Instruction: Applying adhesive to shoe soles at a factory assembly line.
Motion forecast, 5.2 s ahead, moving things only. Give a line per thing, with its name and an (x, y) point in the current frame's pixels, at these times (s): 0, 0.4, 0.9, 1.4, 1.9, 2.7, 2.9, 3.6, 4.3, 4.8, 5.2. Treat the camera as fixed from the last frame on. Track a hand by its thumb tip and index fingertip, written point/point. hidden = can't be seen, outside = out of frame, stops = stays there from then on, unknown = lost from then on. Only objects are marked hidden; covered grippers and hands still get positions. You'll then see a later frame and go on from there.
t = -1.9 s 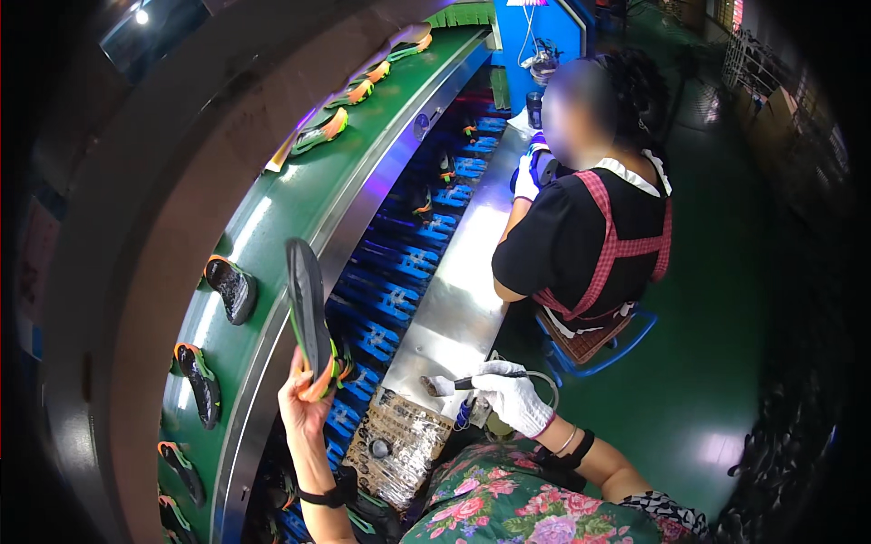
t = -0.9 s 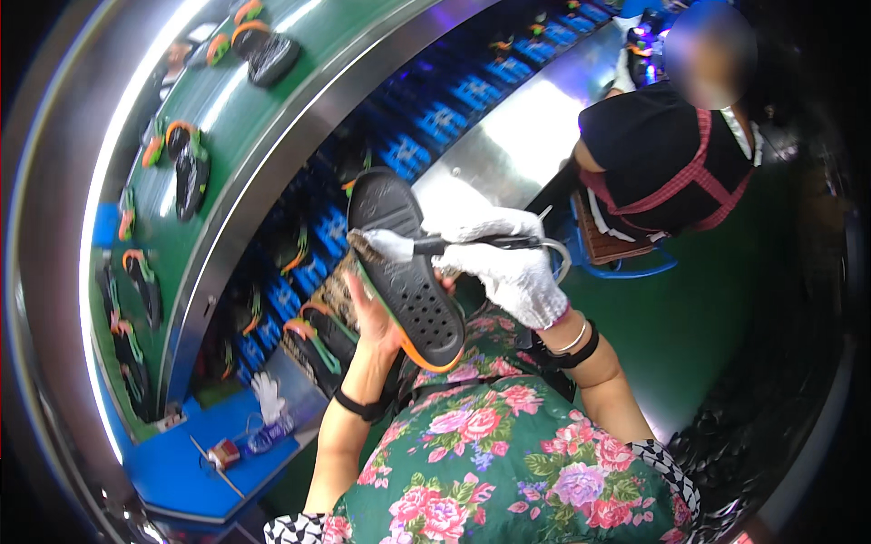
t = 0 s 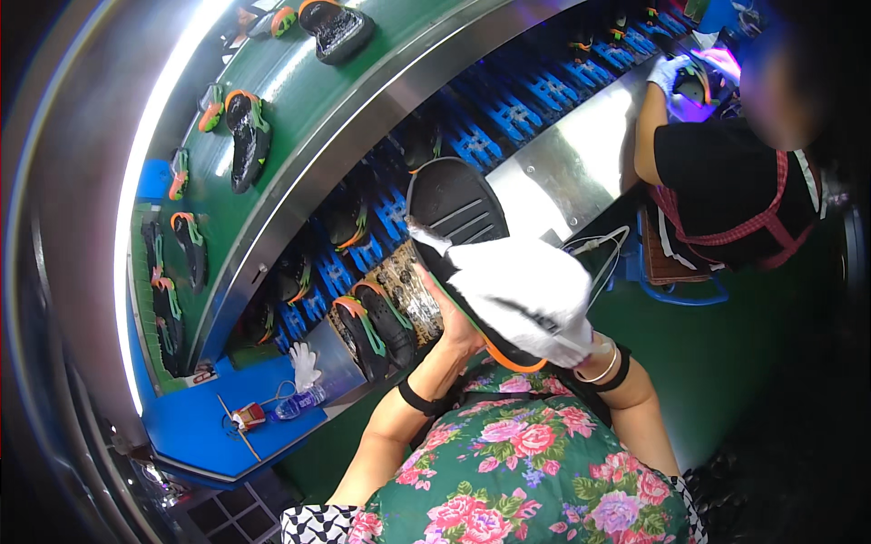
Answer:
black shoe sole with orange and green trim: (465, 252) (459, 239) (452, 225) (444, 233) (440, 239) (418, 236) (415, 235) (411, 226) (410, 215) (409, 207) (414, 203)
glue brush with feed tube: (476, 272) (482, 249) (483, 243) (480, 276) (483, 278) (482, 316) (497, 305) (504, 310) (516, 303) stops
right hand: (490, 295)/(478, 266) (492, 282)/(479, 250) (487, 282)/(474, 262) (492, 296)/(480, 276) (492, 314)/(478, 296) (493, 339)/(481, 329) (504, 331)/(493, 315) (511, 330)/(505, 316) (519, 320)/(517, 308) (520, 325)/(518, 315) (524, 329)/(519, 317)

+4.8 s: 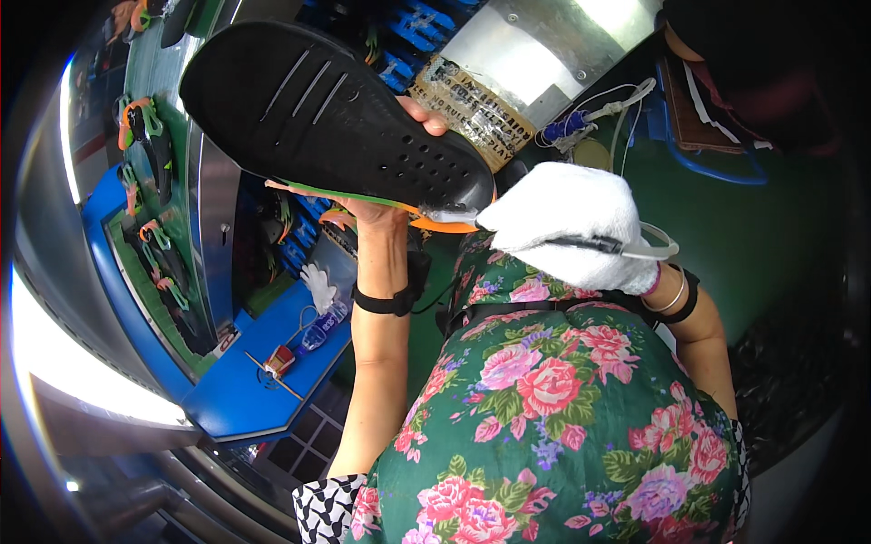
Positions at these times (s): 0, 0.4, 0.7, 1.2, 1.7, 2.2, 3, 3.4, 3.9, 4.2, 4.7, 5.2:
black shoe sole with orange and green trim: (333, 129) (339, 120) (345, 114) (350, 118) (341, 129) (349, 122) (343, 121) (341, 117) (350, 106) (379, 94) (427, 93) (462, 76)
glue brush with feed tube: (506, 228) (510, 225) (502, 237) (503, 238) (511, 228) (496, 239) (514, 218) (521, 202) (518, 206) (518, 201) (506, 217) (503, 200)
left hand: (279, 192)/(388, 102) (287, 182)/(399, 97) (280, 184)/(398, 94) (287, 185)/(400, 92) (304, 180)/(397, 105) (308, 177)/(406, 102) (310, 157)/(402, 102) (307, 160)/(405, 98) (306, 144)/(416, 89) (317, 123)/(439, 90) (302, 100)/(458, 54) (347, 63)/(469, 59)
right hand: (517, 246)/(511, 236) (523, 250)/(512, 242) (513, 265)/(492, 259) (514, 270)/(497, 266) (523, 261)/(510, 256) (514, 271)/(494, 269) (540, 244)/(534, 235) (532, 233)/(520, 221) (530, 223)/(524, 217) (526, 229)/(516, 222) (528, 240)/(510, 234) (526, 233)/(510, 229)

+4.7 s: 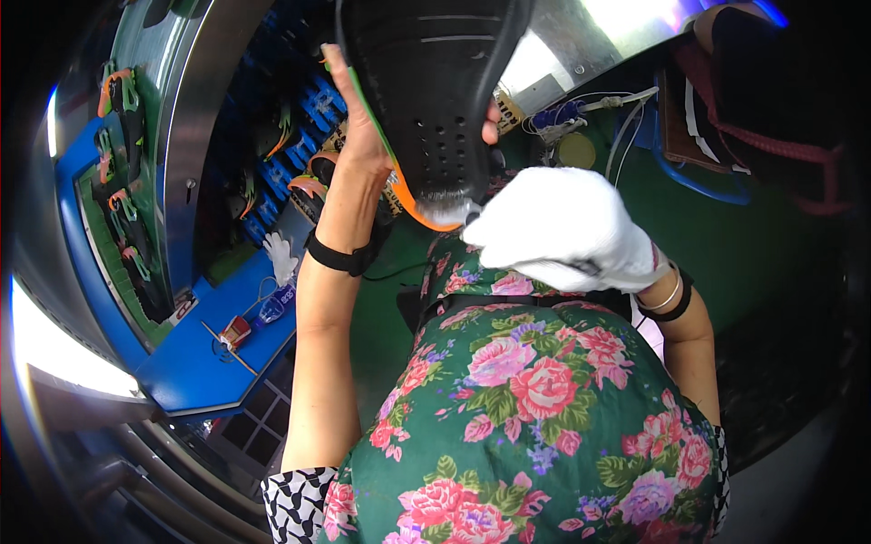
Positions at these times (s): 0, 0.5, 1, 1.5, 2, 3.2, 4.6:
black shoe sole with orange and green trim: (429, 79) (469, 65) (496, 89) (471, 104) (447, 97) (467, 88) (364, 76)
glue brush with feed tube: (493, 227) (492, 210) (484, 194) (528, 95) (512, 116) (446, 117) (423, 190)
left hand: (289, 69)/(470, 42) (346, 33)/(479, 48) (451, 17)/(499, 57) (395, 57)/(501, 82) (424, 103)/(462, 91) (417, 116)/(496, 96) (323, 103)/(436, 51)
right hand: (512, 254)/(495, 247) (512, 248)/(496, 244) (508, 232)/(487, 225) (536, 109)/(525, 91) (502, 130)/(475, 109) (494, 149)/(464, 108) (428, 221)/(397, 210)

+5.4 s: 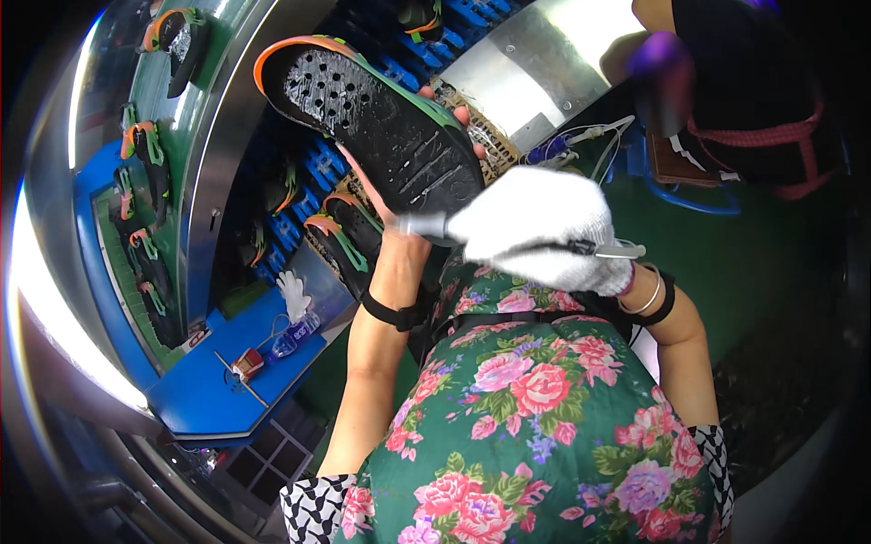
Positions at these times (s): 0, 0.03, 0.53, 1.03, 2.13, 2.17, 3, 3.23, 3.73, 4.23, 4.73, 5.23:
black shoe sole with orange and green trim: (381, 133) (379, 134) (392, 116) (420, 103) (477, 138) (476, 139) (465, 149) (449, 147) (479, 152) (519, 152) (369, 62) outside
glue brush with feed tube: (476, 234) (477, 216) (472, 254) (462, 257) (476, 264) (474, 257) (555, 63) (508, 213) (604, 11) outside (646, 119) (606, 135)
left hand: (339, 138)/(428, 89) (336, 139)/(428, 88) (323, 137)/(434, 86) (340, 114)/(444, 84) (418, 124)/(459, 125) (416, 125)/(458, 126) (419, 139)/(488, 142) (401, 146)/(465, 140) (443, 175)/(471, 147) (487, 180)/(497, 133) (273, 138)/(415, 47) outside
right hand: (486, 263)/(473, 249) (486, 252)/(473, 240) (490, 275)/(474, 271) (484, 295)/(456, 283) (505, 287)/(475, 278) (507, 290)/(476, 283) (535, 94)/(515, 76) (501, 214)/(483, 208) (629, 48)/(622, 25) (638, 17)/(640, 2) (643, 124)/(647, 103) (597, 141)/(603, 126)

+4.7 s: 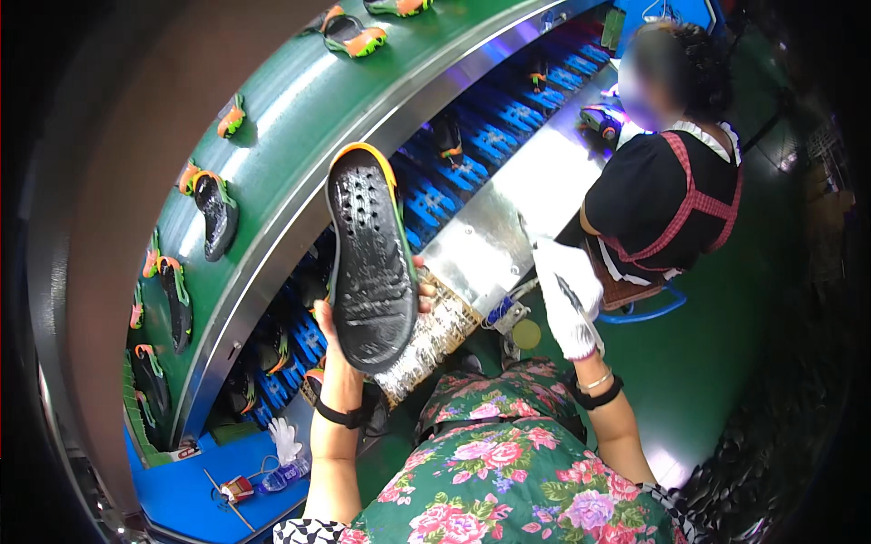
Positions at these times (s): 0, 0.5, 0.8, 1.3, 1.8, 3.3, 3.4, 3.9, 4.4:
black shoe sole with orange and green trim: (372, 258) (293, 117) (299, 101) (299, 101) (299, 101) (299, 101) (299, 101) hidden hidden
black shoe sole with orange and green trim: (354, 35) (354, 35) (354, 35) (358, 44) (376, 65) (397, 320) (382, 318) (390, 307) (374, 310)
glue brush with feed tube: (547, 265) (524, 286) (518, 276) (515, 278) (517, 275) (414, 302) (408, 301) (381, 311) (369, 319)
left hand: (313, 298)/(394, 245) (262, 142)/(309, 105) (272, 133)/(335, 96) (366, 55)/(333, 36) (339, 94)/(341, 107) (350, 321)/(416, 301) (339, 316)/(399, 288) (352, 326)/(409, 298) (348, 331)/(386, 293)
right hand: (546, 269)/(545, 254) (519, 292)/(520, 280) (519, 285)/(519, 274) (514, 287)/(515, 274) (509, 286)/(512, 270) (420, 313)/(414, 298) (418, 312)/(413, 297) (391, 334)/(371, 314) (397, 338)/(374, 319)

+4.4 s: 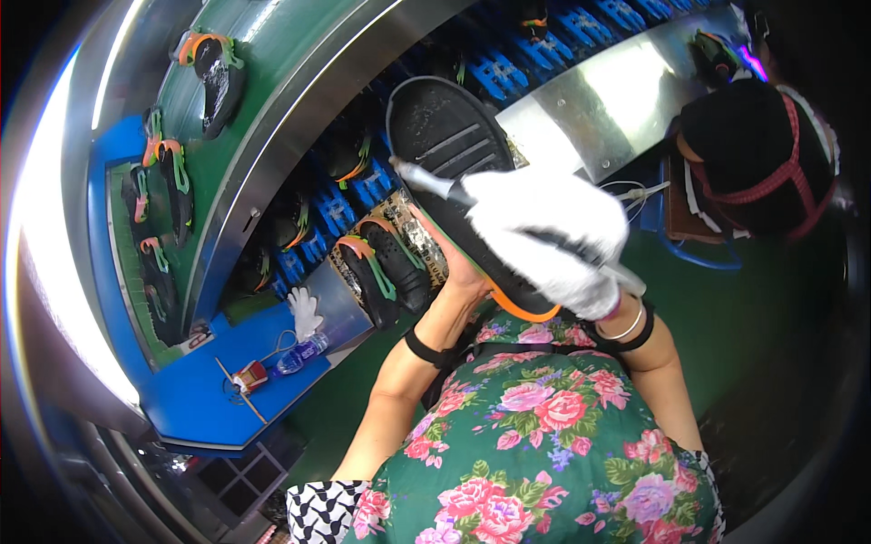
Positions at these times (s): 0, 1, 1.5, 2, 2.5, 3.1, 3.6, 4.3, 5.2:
black shoe sole with orange and green trim: (460, 190) (452, 190) (451, 185) (428, 180) (423, 173) (415, 162) (420, 154) stops
glue brush with feed tube: (479, 207) (512, 241) (514, 246) (516, 269) (528, 259) (537, 252) (537, 262) (534, 270) (549, 261)
left hand: (415, 213)/(468, 170) (417, 227)/(468, 199) (391, 207)/(499, 187) (367, 224)/(474, 175) (364, 217)/(473, 174) (350, 210)/(460, 159) (367, 197)/(472, 157) (354, 194)/(469, 152) (343, 206)/(477, 147)
right hand: (514, 240)/(492, 208) (528, 274)/(511, 257) (522, 281)/(507, 268) (524, 299)/(515, 282) (537, 284)/(532, 266) (549, 279)/(542, 261) (548, 283)/(542, 271) (538, 294)/(532, 284) (566, 293)/(561, 284)

